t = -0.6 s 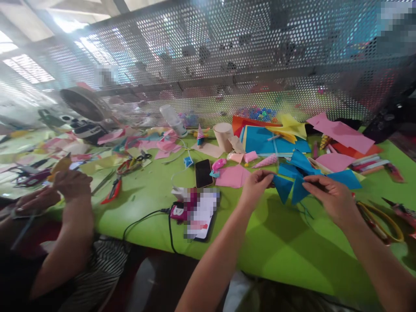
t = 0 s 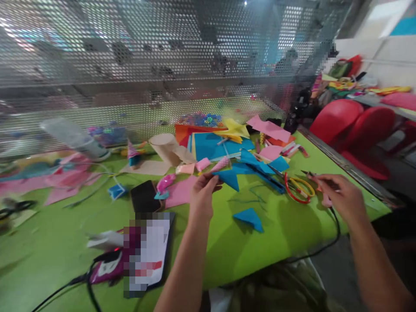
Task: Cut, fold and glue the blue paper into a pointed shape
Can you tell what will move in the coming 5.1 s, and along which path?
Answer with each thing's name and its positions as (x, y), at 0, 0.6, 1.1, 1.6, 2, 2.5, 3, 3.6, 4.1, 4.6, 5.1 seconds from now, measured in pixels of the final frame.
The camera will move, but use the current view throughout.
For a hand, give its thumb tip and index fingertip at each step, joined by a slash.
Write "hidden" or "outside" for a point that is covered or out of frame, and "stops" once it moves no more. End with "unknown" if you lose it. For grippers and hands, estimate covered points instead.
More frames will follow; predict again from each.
folded blue paper triangle: (229, 179) (233, 181) (238, 180) (240, 181) (239, 183) stops
pink hot glue gun: (323, 185) (335, 186) (338, 187) (265, 191) (255, 188) stops
left hand: (220, 174)/(215, 175) (228, 179)/(222, 175) (232, 180)/(227, 179) (234, 182)/(232, 179) stops
right hand: (317, 182)/(315, 180) (334, 189)/(344, 188) (327, 190)/(321, 191) (269, 195)/(263, 197) (259, 196)/(255, 197) (255, 195)/(254, 198) (254, 195)/(254, 200) (254, 196)/(256, 202) (254, 195)/(256, 204) stops

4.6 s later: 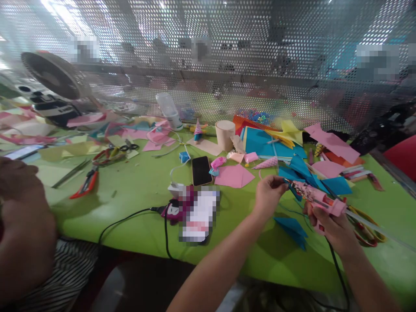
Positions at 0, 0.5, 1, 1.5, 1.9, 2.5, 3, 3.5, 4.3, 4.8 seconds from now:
pink hot glue gun: (320, 199) (321, 199) (323, 199) (324, 200) (323, 200) (326, 200) (327, 200) stops
right hand: (312, 205)/(310, 217) (314, 206)/(312, 218) (316, 206)/(315, 219) (317, 207)/(314, 218) (316, 207)/(313, 219) (320, 206)/(316, 219) (320, 207)/(316, 218) (323, 206)/(320, 221) stops

